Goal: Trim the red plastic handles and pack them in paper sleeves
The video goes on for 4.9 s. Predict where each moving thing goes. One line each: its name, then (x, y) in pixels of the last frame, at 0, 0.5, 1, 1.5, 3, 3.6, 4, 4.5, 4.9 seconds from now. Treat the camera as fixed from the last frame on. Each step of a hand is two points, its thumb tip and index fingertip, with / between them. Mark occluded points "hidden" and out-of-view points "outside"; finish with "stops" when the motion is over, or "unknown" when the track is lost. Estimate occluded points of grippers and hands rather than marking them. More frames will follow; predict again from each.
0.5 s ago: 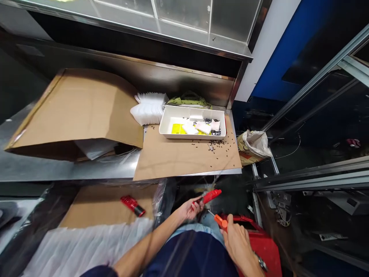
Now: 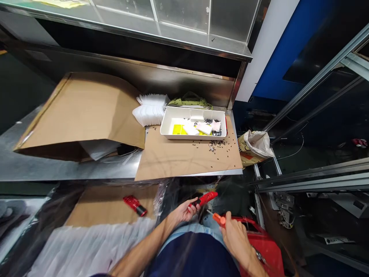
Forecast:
red and black plastic handle: (204, 200) (201, 203) (190, 204) (191, 206) (159, 211) (159, 214) (158, 215) (162, 215) (163, 215)
orange trimming tool: (220, 220) (225, 209) (223, 209) (216, 209) hidden hidden hidden hidden hidden
left hand: (201, 196)/(199, 207) (202, 209)/(199, 200) (187, 205)/(192, 207) (192, 203)/(191, 210) (151, 209)/(178, 212) (154, 211)/(180, 213) (155, 213)/(176, 221) (159, 213)/(184, 217) (160, 211)/(186, 218)
right hand: (224, 229)/(224, 218) (230, 216)/(231, 208) (227, 216)/(229, 208) (219, 215)/(220, 208) (201, 205)/(205, 211) (186, 171)/(182, 186) (178, 178)/(184, 186) (187, 172)/(184, 188) (181, 180)/(186, 187)

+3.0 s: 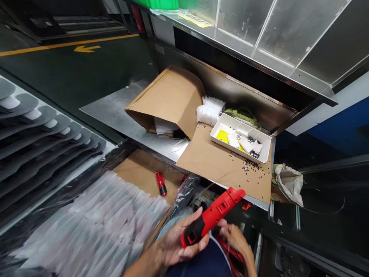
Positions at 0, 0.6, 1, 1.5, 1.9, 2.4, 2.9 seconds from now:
red and black plastic handle: (212, 216) (214, 221) (213, 220) (216, 223) (216, 223) (216, 227) (215, 220)
left hand: (203, 208)/(222, 225) (206, 212)/(223, 227) (206, 214)/(218, 233) (209, 216)/(225, 233) (210, 214)/(225, 235) (212, 216)/(227, 236) (209, 214)/(218, 239)
right hand: (221, 219)/(221, 228) (250, 192)/(234, 201) (240, 194)/(236, 202) (253, 194)/(236, 204) (242, 198)/(238, 204) (256, 196)/(240, 201) (243, 188)/(236, 202)

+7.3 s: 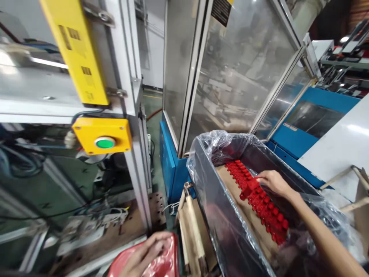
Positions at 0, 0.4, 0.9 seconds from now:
all-red plastic handle: (250, 189) (243, 236) (173, 276)
left hand: (162, 242)/(172, 239) (210, 216)/(223, 215) (164, 262)/(194, 262)
right hand: (257, 179)/(257, 183) (271, 201)/(261, 198) (185, 225)/(183, 221)

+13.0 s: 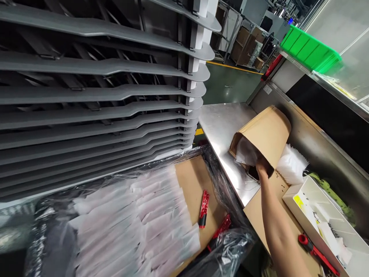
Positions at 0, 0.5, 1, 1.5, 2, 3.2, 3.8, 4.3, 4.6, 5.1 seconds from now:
red and black plastic handle: (204, 209) (204, 209) (204, 209) (204, 209) (204, 209) (250, 238) outside outside outside outside
white paper sleeve: hidden hidden (245, 171) (210, 204) (223, 225) (223, 199) (284, 229) (286, 236) (292, 249) (287, 265)

